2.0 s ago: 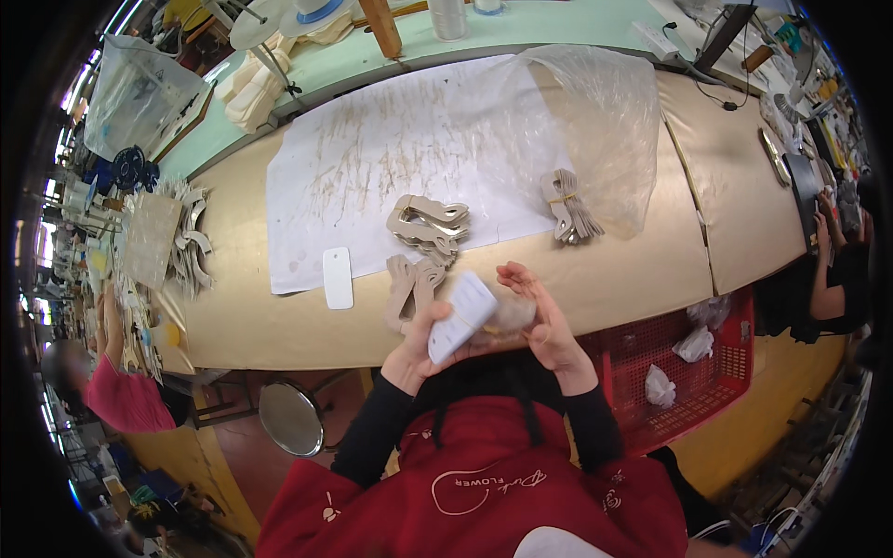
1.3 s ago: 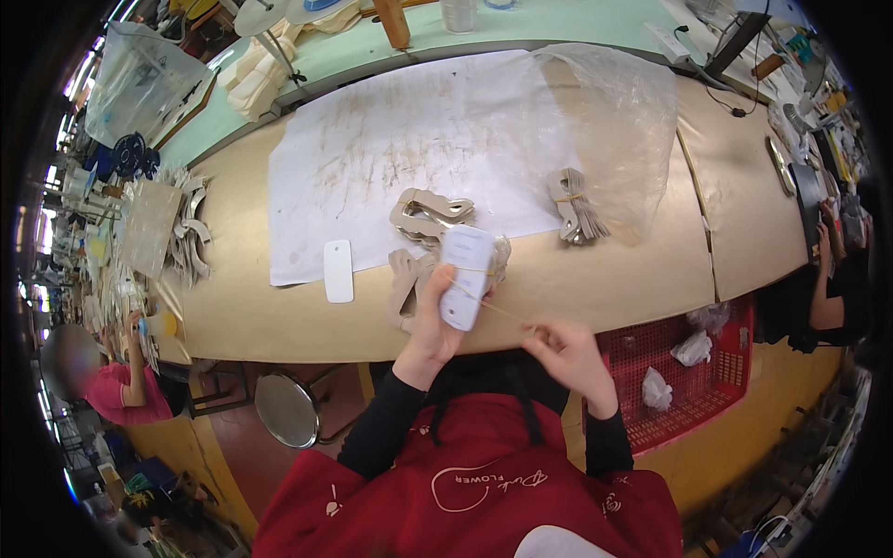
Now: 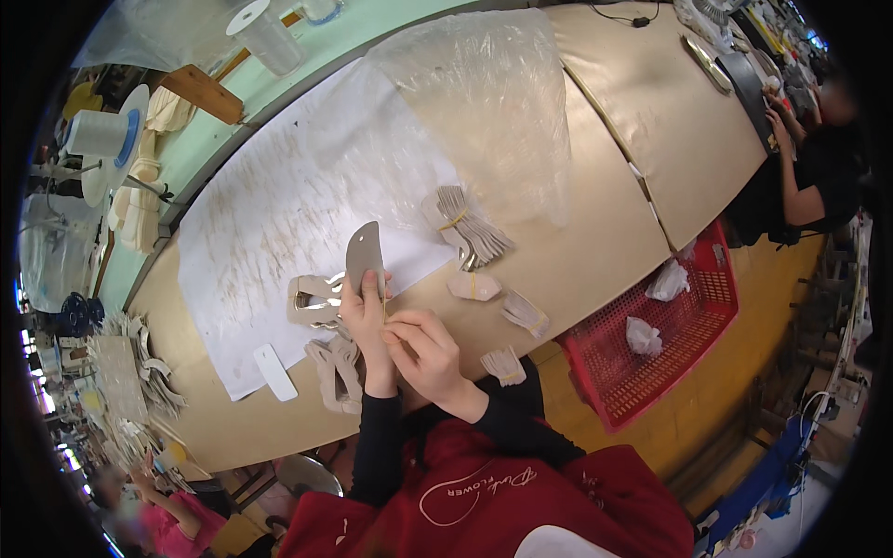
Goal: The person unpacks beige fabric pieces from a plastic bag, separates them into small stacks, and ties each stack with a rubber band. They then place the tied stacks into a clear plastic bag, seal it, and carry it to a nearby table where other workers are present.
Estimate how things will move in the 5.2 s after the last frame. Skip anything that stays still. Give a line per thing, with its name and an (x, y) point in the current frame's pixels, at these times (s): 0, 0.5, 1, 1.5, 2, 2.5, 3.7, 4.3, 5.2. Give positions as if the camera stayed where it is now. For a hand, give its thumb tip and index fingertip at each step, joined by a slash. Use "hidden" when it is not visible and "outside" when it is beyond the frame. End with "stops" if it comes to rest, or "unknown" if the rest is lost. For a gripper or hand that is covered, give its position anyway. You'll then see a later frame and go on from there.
banded stack of small beige pieces: (525, 312) (525, 312) (520, 311) (523, 309) (459, 326) (485, 336) (453, 337) (438, 333) (492, 415)
banded stack of small beige pieces: (502, 367) (502, 367) (535, 341) (523, 335) (456, 350) hidden hidden hidden hidden
white tag with grey back: (366, 259) (402, 278) (392, 299) (409, 309) (392, 314) (439, 302) (443, 292) (449, 281) (514, 412)
yellow rubber band: (385, 310) hidden hidden hidden hidden hidden (499, 381) (475, 324) (548, 410)
left hand: (366, 268)/(375, 266) (397, 289)/(404, 280) (388, 310)/(405, 297) (382, 318)/(421, 306) (368, 323)/(402, 306) (420, 347)/(431, 298) (473, 379)/(422, 295) (452, 348)/(427, 291) (461, 412)/(496, 373)
right hand: (393, 328)/(394, 325) (460, 397)/(443, 344) (518, 357)/(534, 312) (502, 341)/(519, 282) (462, 353)/(451, 298) (519, 371)/(482, 289) (479, 378)/(460, 299) (449, 339)/(434, 302) (527, 452)/(458, 412)

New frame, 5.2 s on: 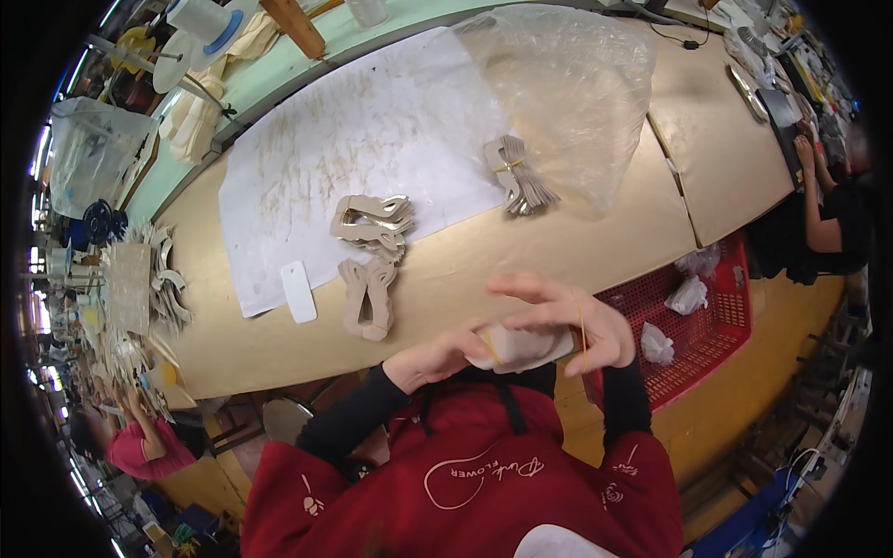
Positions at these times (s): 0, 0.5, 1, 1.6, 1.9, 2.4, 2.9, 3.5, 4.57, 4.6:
banded stack of small beige pieces: (522, 345) (476, 263) (469, 249) (515, 344) (494, 278) (509, 272) (506, 294) (485, 275) (496, 340) (496, 338)
yellow rubber band: (583, 335) (550, 331) (549, 304) (522, 367) (494, 341) (527, 322) (574, 304) (563, 268) hidden hidden
left hand: (487, 345)/(524, 322) (429, 269)/(485, 247) (416, 259)/(484, 241) (501, 351)/(515, 324) (489, 302)/(487, 263) (493, 293)/(502, 259) (440, 298)/(513, 273) (425, 294)/(489, 252) (494, 361)/(494, 300) (495, 360)/(491, 298)
right hand: (554, 387)/(497, 319) (679, 416)/(660, 396) (695, 405)/(687, 384) (517, 399)/(488, 333) (522, 398)/(513, 384) (538, 322)/(548, 321) (594, 287)/(582, 302) (581, 256)/(573, 223) (491, 375)/(496, 328) (489, 372)/(495, 327)

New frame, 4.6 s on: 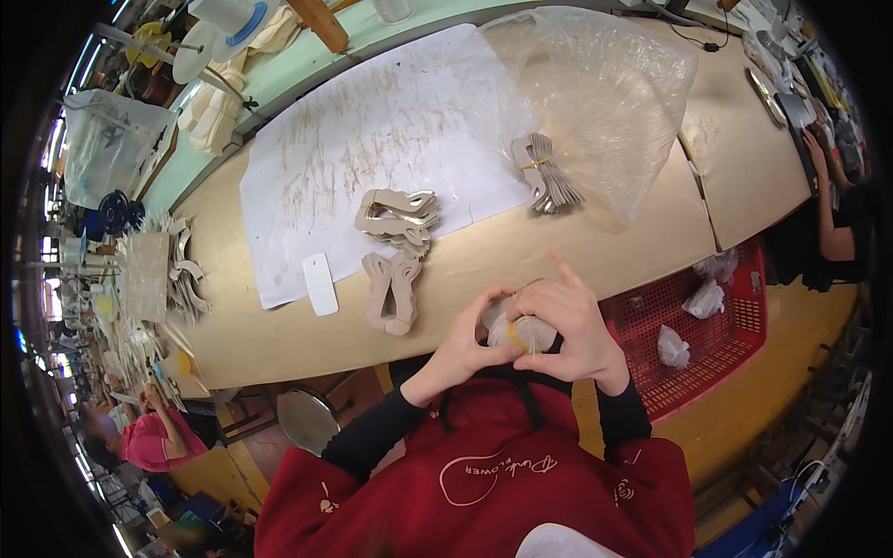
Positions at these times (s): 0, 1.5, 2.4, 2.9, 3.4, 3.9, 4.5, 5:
banded stack of small beige pieces: (519, 331) (693, 283) (669, 225) stops
white tag with grey back: hidden (670, 244) (646, 207) stops
stack of U-shaped beige pieces: (392, 290) (392, 290) (394, 283) (465, 309) (460, 269) stops
blue ballpoint pen: hidden hidden hidden hidden hidden hidden (407, 418) (539, 408)
left hand: (517, 352)/(515, 291) (404, 252)/(383, 221) (411, 298)/(372, 271) (376, 292)/(382, 282) (403, 392)/(381, 374) (406, 438)/(406, 440) (411, 414)/(410, 412) (549, 422)/(555, 393)
right hand: (511, 364)/(519, 319) (640, 263)/(679, 242) (583, 246)/(574, 215) (465, 307)/(460, 254) (533, 326)/(527, 314) (534, 302)/(524, 297) (495, 321)/(482, 318) (494, 357)/(488, 337)

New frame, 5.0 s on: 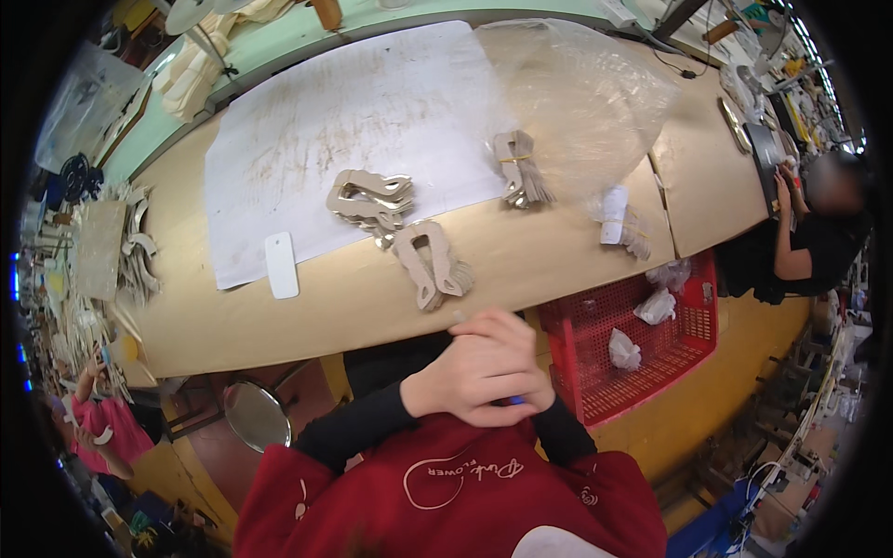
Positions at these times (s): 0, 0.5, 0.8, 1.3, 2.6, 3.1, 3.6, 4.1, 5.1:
white tag with grey back: (282, 265) (280, 259) (291, 259) (442, 271) (445, 270) (489, 193) stops
white tag: hidden hidden hidden hidden (493, 243) (528, 255) stops
blue ballpoint pen: (515, 400) (530, 307) (459, 294) (496, 293) (532, 270) (589, 282) (565, 252) stops
left hand: (527, 414)/(532, 385) (311, 265)/(266, 250) (308, 272)/(269, 251) (439, 314)/(432, 264) (440, 284)/(452, 257) (497, 273)/(526, 262) (504, 302)/(520, 278) (504, 303)/(518, 278) unknown
right hand: (464, 351)/(460, 331) (494, 294)/(499, 272) (432, 298)/(444, 268) (447, 304)/(473, 269) (501, 245)/(504, 235) (562, 242)/(571, 240) (538, 225)/(548, 244) stops

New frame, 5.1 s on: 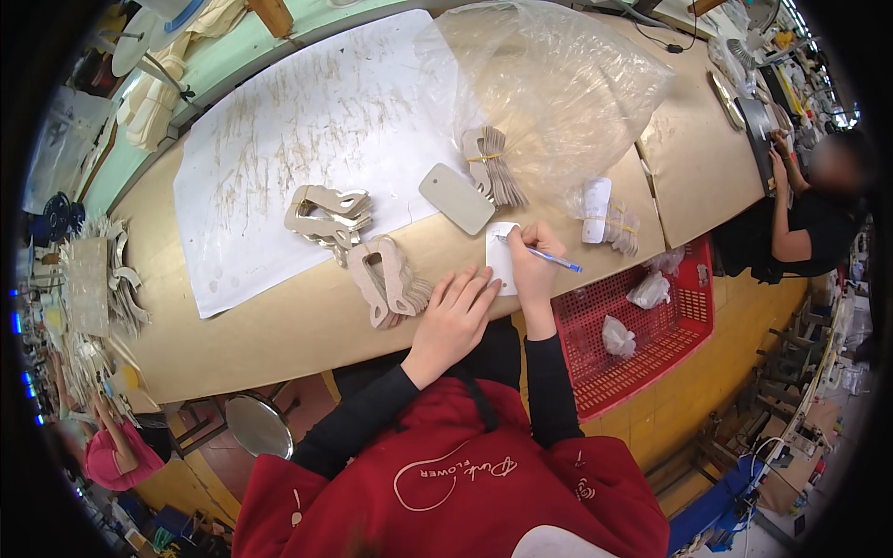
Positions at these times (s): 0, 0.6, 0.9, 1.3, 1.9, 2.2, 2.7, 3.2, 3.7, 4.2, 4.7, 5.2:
blue ballpoint pen: (543, 255) (542, 261) (557, 265) (547, 274) (543, 275) (550, 274) (548, 272) (548, 274) (550, 293) stops
right hand: (517, 227)/(528, 248) (517, 237)/(527, 257) (524, 232)/(533, 251) (510, 245)/(524, 266) (506, 250)/(518, 267) (508, 247)/(522, 266) (515, 244)/(525, 263) (520, 242)/(529, 262) (511, 263)/(524, 283) (508, 264)/(521, 284) (513, 263)/(524, 285) (518, 262)/(528, 285)

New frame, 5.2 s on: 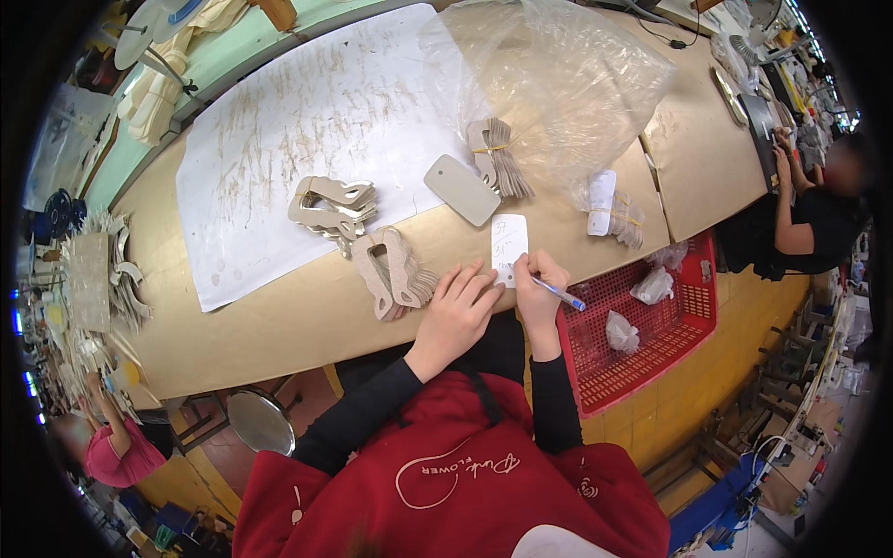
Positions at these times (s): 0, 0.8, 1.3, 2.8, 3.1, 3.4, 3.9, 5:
blue ballpoint pen: (550, 289) (549, 293) (597, 275) (277, 274) hidden hidden hidden hidden
left hand: (487, 304)/(498, 287) (489, 303)/(499, 286) (494, 304)/(505, 288) (237, 390)/(228, 388) (188, 432)/(182, 430) (170, 427)/(166, 425) (174, 387)/(179, 383) (163, 435)/(158, 440)
right hand: (523, 255)/(533, 278) (524, 258)/(536, 279) (566, 246)/(572, 259) (262, 323)/(231, 294) (181, 352)/(182, 348) (165, 336)/(169, 334) (176, 325)/(181, 325) (177, 336)/(178, 336)

